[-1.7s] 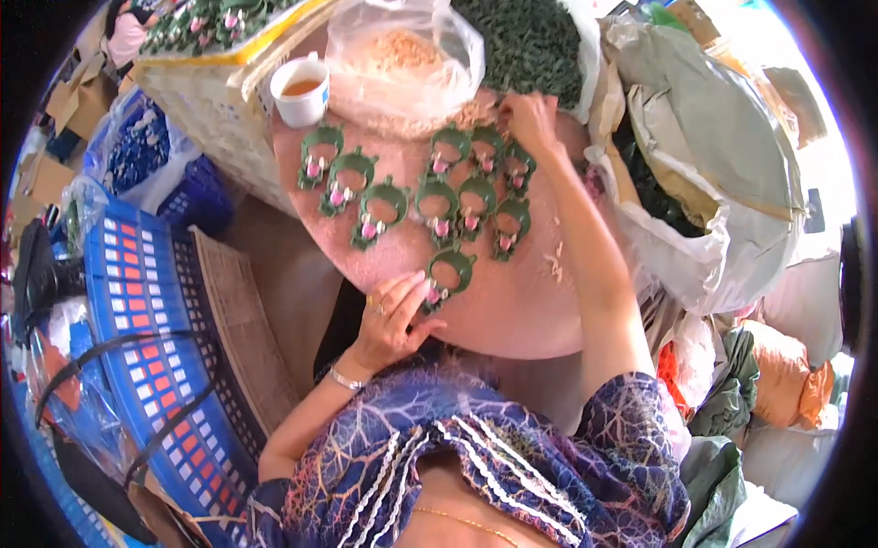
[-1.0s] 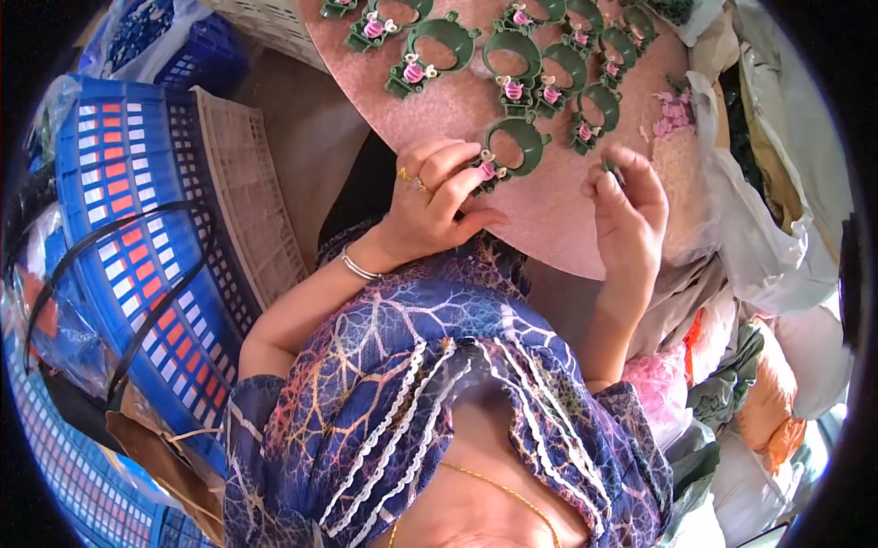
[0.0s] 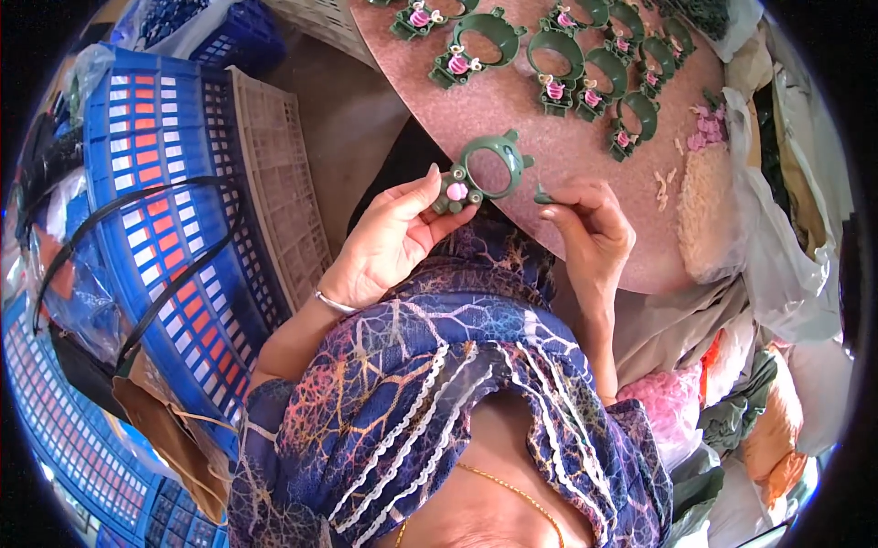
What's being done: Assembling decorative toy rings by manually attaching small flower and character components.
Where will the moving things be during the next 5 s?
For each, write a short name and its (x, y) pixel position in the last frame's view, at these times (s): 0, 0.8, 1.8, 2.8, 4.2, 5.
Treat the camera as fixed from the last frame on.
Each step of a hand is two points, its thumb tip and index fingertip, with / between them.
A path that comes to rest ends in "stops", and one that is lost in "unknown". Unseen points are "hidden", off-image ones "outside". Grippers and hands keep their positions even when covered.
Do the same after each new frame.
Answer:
green toy ring frame with pink decoration: (483, 171) (504, 172) (518, 168) (511, 164) (531, 157) (537, 168)
small green plastic piece: (543, 196) (525, 184) (533, 199) hidden hidden hidden
small green plastic piece: hidden hidden hidden hidden (565, 165) (533, 161)
left hand: (434, 168)/(456, 183) (458, 166)/(474, 184) (491, 201)/(490, 161) (489, 199)/(488, 160) (503, 194)/(504, 152) (511, 201)/(508, 171)
right hand: (541, 209)/(554, 195) (526, 195)/(536, 183) (532, 206)/(538, 192) (693, 118)/(692, 107) (560, 168)/(577, 151) (539, 166)/(544, 152)

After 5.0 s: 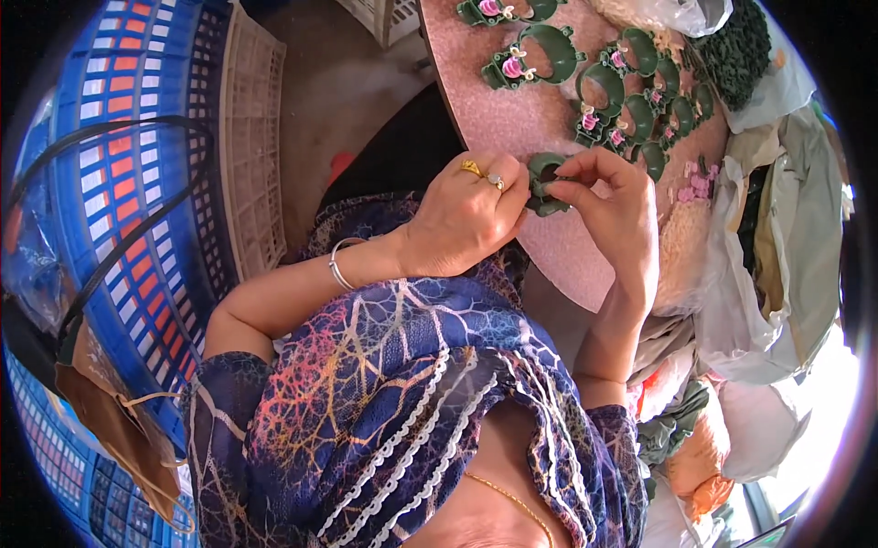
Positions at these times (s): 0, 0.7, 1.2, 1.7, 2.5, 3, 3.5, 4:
green toy ring frame with pink decoration: (546, 185) (549, 182) (531, 185) (551, 147) hidden hidden hidden hidden
left hand: (514, 211)/(521, 182) (515, 207)/(529, 171) (510, 211)/(521, 183) (510, 175)/(510, 160) unknown
right hand: (553, 186)/(560, 172) (574, 141)/(571, 99) (579, 127)/(584, 64) (628, 220)/(652, 214) (572, 219)/(574, 210) (577, 217)/(581, 206) (581, 221)/(581, 213) (589, 221)/(595, 213)

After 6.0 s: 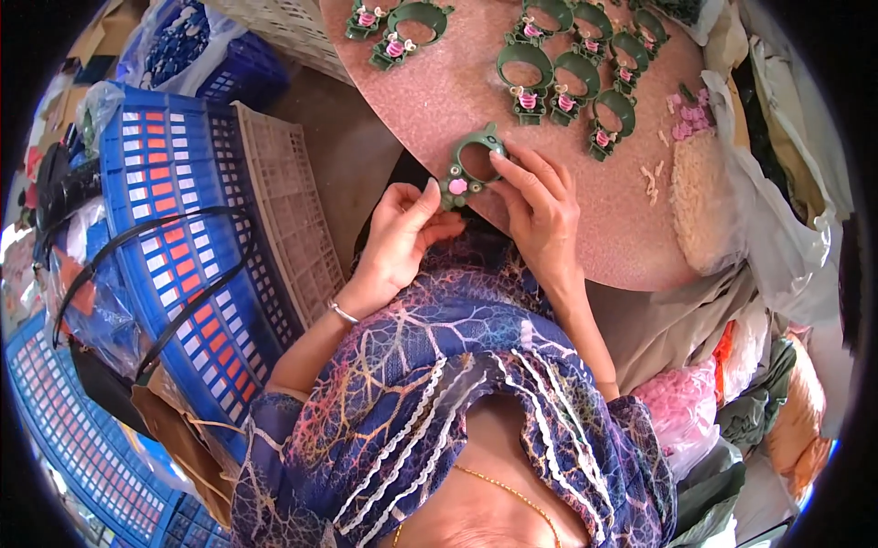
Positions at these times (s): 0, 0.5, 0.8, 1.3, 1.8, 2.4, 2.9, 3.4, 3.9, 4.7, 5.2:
green toy ring frame with pink decoration: (471, 166) (481, 158) (487, 155) (486, 155) (485, 159) (488, 150) (488, 149) (493, 144) (492, 158) (487, 158) (491, 148)
small green plastic piece: hidden hidden hidden hidden hidden (549, 181) (515, 183) (516, 176) hidden hidden hidden
small green plastic piece: hidden hidden hidden hidden hidden hidden hidden hidden hidden (680, 69) (551, 133)
left hand: (428, 186)/(432, 192) (471, 187)/(458, 153) (478, 184)/(461, 151) (476, 182)/(460, 149) (480, 186)/(462, 152) (489, 182)/(471, 144) (489, 189)/(476, 148) (496, 191)/(485, 146) (480, 194)/(470, 154) (483, 194)/(470, 151) (490, 181)/(479, 143)
right hand: (496, 190)/(493, 159) (586, 184)/(597, 158) (644, 186)/(659, 179) (684, 134)/(688, 112) (678, 105)/(686, 92) (552, 185)/(564, 172) (523, 189)/(527, 178) (521, 173)/(525, 168) (687, 106)/(687, 89) (680, 88)/(678, 76) (547, 140)/(542, 100)

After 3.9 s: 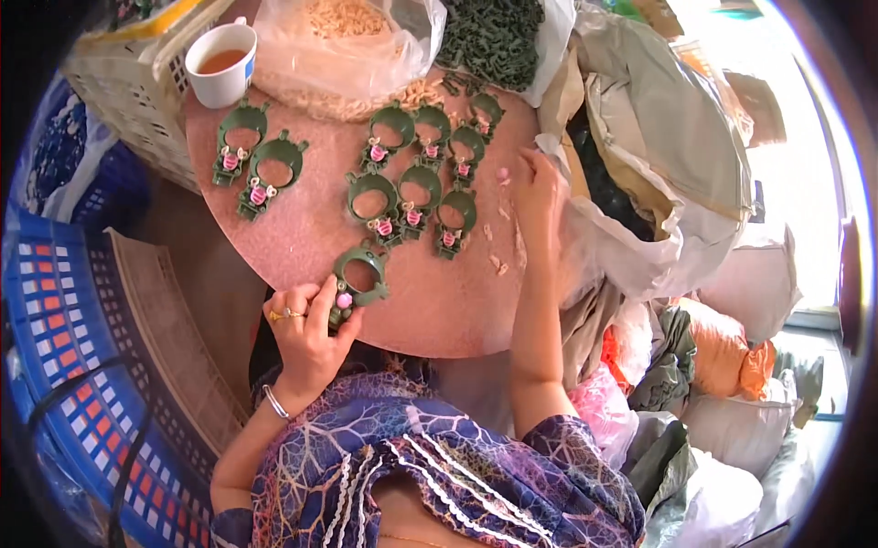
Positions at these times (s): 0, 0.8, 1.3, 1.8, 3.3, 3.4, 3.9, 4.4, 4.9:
green toy ring frame with pink decoration: (357, 281) (355, 280) (362, 266) (359, 273) (233, 188) (173, 149) hidden hidden hidden
small green plastic piece: hidden (511, 138) (403, 247) (353, 277) hidden hidden hidden hidden hidden
left hand: (350, 309)/(335, 278) (353, 308)/(335, 275) (357, 296)/(342, 266) (363, 300)/(343, 268) (213, 230)/(236, 223) (156, 193)/(185, 183) unknown
right hand: (520, 170)/(519, 155) (512, 156)/(510, 145) (401, 254)/(391, 219) (364, 269)/(361, 262) (444, 251)/(441, 245) (436, 258)/(433, 252) stops

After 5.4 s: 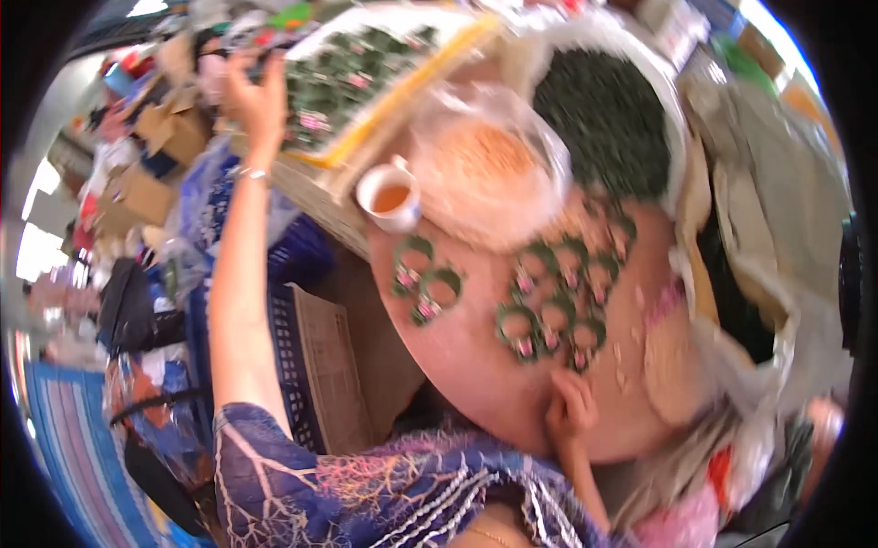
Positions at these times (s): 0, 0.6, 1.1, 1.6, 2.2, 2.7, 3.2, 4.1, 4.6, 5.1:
green toy ring frame with pink decoration: (620, 234) (620, 234) (620, 223) (600, 277) (503, 366) (506, 365) (509, 364) (523, 384) (519, 370) (513, 377)
left hand: (280, 56)/(250, 50) (499, 387)/(492, 360) (496, 372)/(494, 350) (491, 373)/(486, 348) (484, 370)/(505, 353) (485, 376)/(506, 354) (489, 376)/(508, 355) (505, 390)/(526, 360) (492, 375)/(518, 361) (487, 385)/(511, 369)
right hand: (559, 388)/(555, 378) (645, 265)/(648, 250) (625, 218)/(638, 212) (618, 277)/(620, 256) (518, 387)/(522, 374) (519, 387)/(523, 380) (525, 389)/(524, 383) (535, 400)/(538, 369) (624, 364)/(629, 348) (624, 352)/(628, 343)

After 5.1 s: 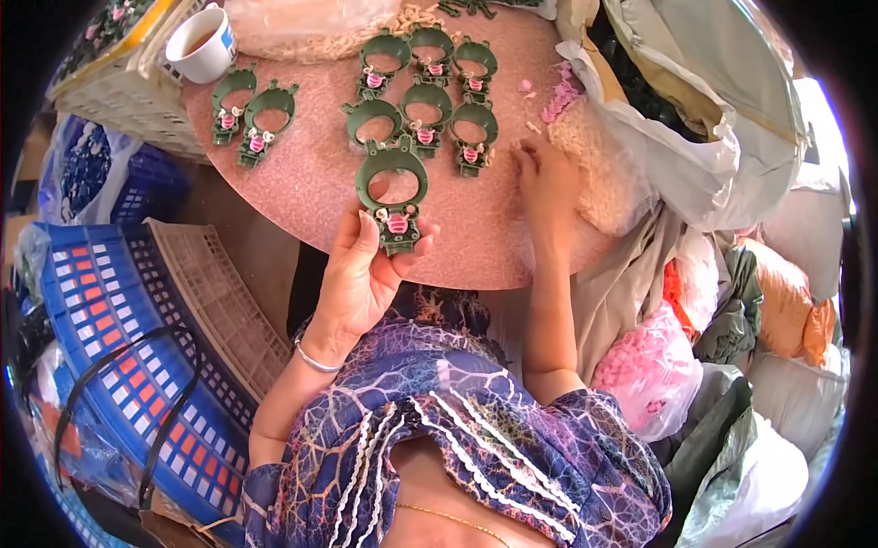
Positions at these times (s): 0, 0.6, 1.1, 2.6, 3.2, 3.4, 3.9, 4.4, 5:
green toy ring frame with pink decoration: (392, 195) (409, 189) (413, 195) (416, 195) (414, 197) (412, 197) (418, 202) (428, 203) (437, 204)
left hand: (360, 211)/(386, 186) (378, 208)/(395, 174) (384, 218)/(397, 176) (395, 234)/(394, 187) (384, 227)/(395, 184) (382, 224)/(397, 180) (379, 220)/(404, 184) (392, 229)/(404, 185) (409, 239)/(413, 194)
right hand: (528, 152)/(529, 143) (441, 213)/(434, 205) (433, 217)/(432, 189) (436, 225)/(438, 216) (422, 238)/(443, 205) (426, 230)/(456, 196) (431, 231)/(461, 176) (425, 230)/(468, 150) (418, 240)/(467, 155)

